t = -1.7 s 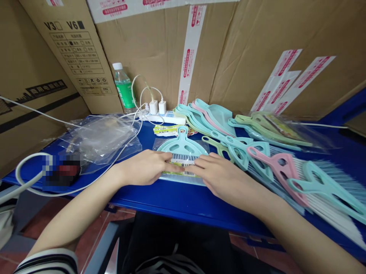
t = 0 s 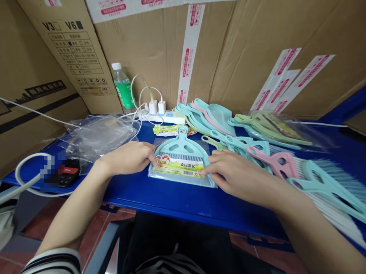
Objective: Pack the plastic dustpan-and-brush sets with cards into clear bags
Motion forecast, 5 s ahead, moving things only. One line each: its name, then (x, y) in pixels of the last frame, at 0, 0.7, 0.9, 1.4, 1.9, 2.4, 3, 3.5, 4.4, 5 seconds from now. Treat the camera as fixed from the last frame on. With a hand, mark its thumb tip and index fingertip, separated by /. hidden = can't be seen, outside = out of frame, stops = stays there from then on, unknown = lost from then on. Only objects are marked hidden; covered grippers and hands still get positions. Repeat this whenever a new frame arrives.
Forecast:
left hand: (148, 157)/(161, 170) (159, 168)/(157, 170) (159, 165)/(160, 168) (161, 166)/(181, 171) (160, 167)/(179, 171) (156, 165)/(174, 172) (155, 163)/(172, 172) (152, 161)/(166, 172) (155, 166)/(156, 171) (155, 160)/(151, 163)
right hand: (211, 170)/(199, 179) (213, 170)/(208, 180) (209, 171)/(209, 181) (202, 174)/(186, 178) (199, 176)/(182, 177) (199, 175)/(182, 177) (200, 175)/(186, 181) (203, 174)/(191, 180) (210, 168)/(207, 182) (202, 167)/(207, 174)

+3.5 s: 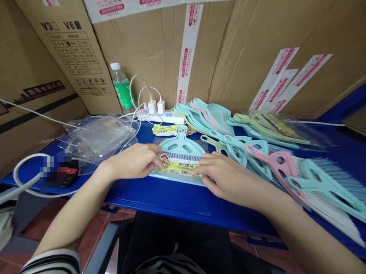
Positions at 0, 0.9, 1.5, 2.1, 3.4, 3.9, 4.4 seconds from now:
bagged teal dustpan-and-brush set: (180, 157) (181, 158) (180, 158) (180, 158) (181, 153) (185, 149) (191, 143)
left hand: (152, 161)/(166, 172) (154, 165)/(155, 171) (154, 159)/(150, 163) (156, 155)/(152, 153) (163, 163)/(159, 149) (166, 163)/(162, 138) (173, 155)/(161, 126)
right hand: (202, 173)/(190, 179) (209, 168)/(206, 181) (201, 167)/(206, 173) (205, 166)/(200, 154) (200, 150)/(204, 124) (207, 143)/(205, 121) (216, 133)/(205, 127)

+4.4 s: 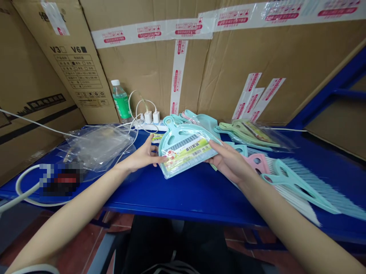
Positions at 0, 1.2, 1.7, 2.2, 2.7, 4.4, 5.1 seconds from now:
bagged teal dustpan-and-brush set: (184, 149) (188, 150) (192, 160) (199, 167) (203, 171) (277, 163) (258, 163)
teal brush with blue bristles: (297, 183) (297, 183) (297, 183) (297, 183) (297, 183) (297, 183) (270, 191)
pink brush with white bristles: (264, 167) (264, 167) (264, 167) (264, 167) (264, 167) (264, 167) (242, 166)
teal brush with blue bristles: (241, 151) (241, 151) (241, 151) (241, 151) (241, 151) (241, 151) (225, 153)
teal brush with blue bristles: (225, 149) (225, 149) (225, 149) (225, 149) (225, 149) (225, 149) (212, 149)
left hand: (169, 160)/(158, 135) (161, 134)/(164, 149) (169, 152)/(163, 166) (174, 156)/(164, 169) (177, 158)/(168, 174) (176, 164)/(181, 183) (178, 171)/(181, 188)
right hand: (204, 140)/(196, 135) (196, 152)/(190, 140) (196, 164)/(199, 140) (213, 184)/(204, 161) (225, 194)/(198, 177) (285, 177)/(272, 161) unknown

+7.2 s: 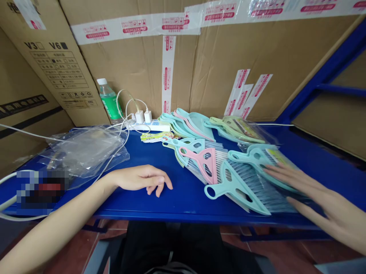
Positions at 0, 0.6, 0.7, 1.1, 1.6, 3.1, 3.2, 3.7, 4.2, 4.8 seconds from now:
bagged teal dustpan-and-brush set: (274, 166) (291, 173) stops
teal brush with blue bristles: (240, 189) (239, 184) (238, 181) (238, 154) (222, 122) (233, 124) (234, 123) (239, 120) stops
teal dustpan: (198, 123) (198, 123) (198, 123) (198, 123) (198, 123) (198, 123) (198, 123) (198, 123) (201, 120) (185, 119)
pink brush with white bristles: (213, 165) (213, 165) (213, 165) (213, 165) (213, 165) (241, 167) (244, 167) stops
teal brush with blue bristles: (198, 148) (198, 148) (198, 148) (198, 148) (198, 148) (206, 152) (208, 152) (207, 157) stops
light green brush: (180, 156) (180, 156) (180, 156) (180, 156) (180, 156) (175, 146) (176, 146) (182, 159) stops
left hand: (167, 181)/(172, 193) (167, 182)/(172, 193) (167, 181)/(172, 193) (167, 181)/(171, 194) (185, 181)/(193, 174) (197, 163)/(216, 166) (199, 162)/(219, 167) (201, 139)/(205, 140) (195, 125)/(195, 130) (168, 125)/(171, 129)
right hand: (274, 192)/(252, 171) (244, 197)/(226, 177) (245, 195)/(226, 176) (247, 163)/(230, 151) (227, 121)/(223, 121) (242, 120)/(236, 124) (242, 120)/(237, 124) (251, 118)/(241, 123) (250, 118)/(241, 122) (247, 119)/(238, 121)

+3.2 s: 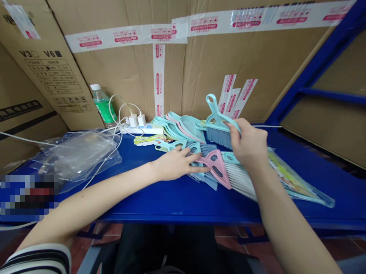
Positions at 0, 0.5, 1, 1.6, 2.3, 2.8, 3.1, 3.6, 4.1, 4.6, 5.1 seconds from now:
teal brush with blue bristles: (220, 127) (225, 124) (225, 124) (223, 125) (187, 142) (179, 151) (183, 155) (179, 155) (152, 172) (142, 185) (140, 191)
teal dustpan: (192, 126) (192, 126) (192, 124) (175, 123) (137, 154) (137, 171) (141, 178) (145, 181) (146, 198) (137, 201) (140, 201)
pink brush with white bristles: (224, 169) (211, 171) stops
teal brush with blue bristles: (180, 145) (178, 152) stops
light green brush: (166, 149) (171, 160) stops
left hand: (188, 165)/(207, 169) (190, 143)/(195, 143) (185, 129)/(187, 133) (158, 129)/(162, 133) (124, 170)/(123, 178) (123, 189)/(120, 200) (127, 198)/(127, 208) (131, 166)/(127, 168) (137, 167)/(128, 175) (137, 165)/(129, 174) (137, 171)/(139, 174)
right hand: (226, 124)/(223, 127) (233, 122)/(226, 126) (233, 122)/(226, 126) (231, 123)/(224, 124) (194, 146)/(184, 143) (180, 161)/(172, 156) (182, 169)/(171, 154) (187, 158)/(171, 155) (157, 189)/(155, 187) (134, 222)/(140, 198) (132, 249)/(130, 203)

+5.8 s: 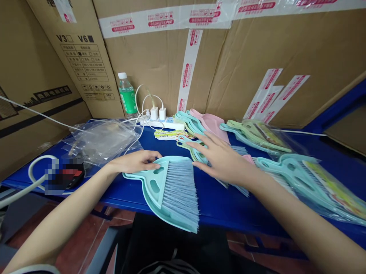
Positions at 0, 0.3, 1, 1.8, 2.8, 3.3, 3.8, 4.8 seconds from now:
teal brush with blue bristles: (167, 186) (166, 185) (166, 185) (165, 186) (166, 186) (167, 177) stops
teal dustpan: (168, 194) (169, 192) (169, 193) (168, 193) (168, 193) (169, 182) stops
left hand: (163, 168)/(161, 169) (162, 166)/(161, 170) (164, 169)/(163, 168) (164, 170)/(164, 167) (165, 168)/(163, 166) (162, 161)/(161, 160) (162, 159)/(163, 161) (158, 141)/(162, 137)
right hand: (191, 163)/(183, 147) (194, 157)/(186, 144) (179, 189)/(169, 166) (174, 209)/(160, 178) (176, 203)/(164, 169) (178, 203)/(166, 168) (179, 212)/(164, 174) (180, 213)/(167, 171)

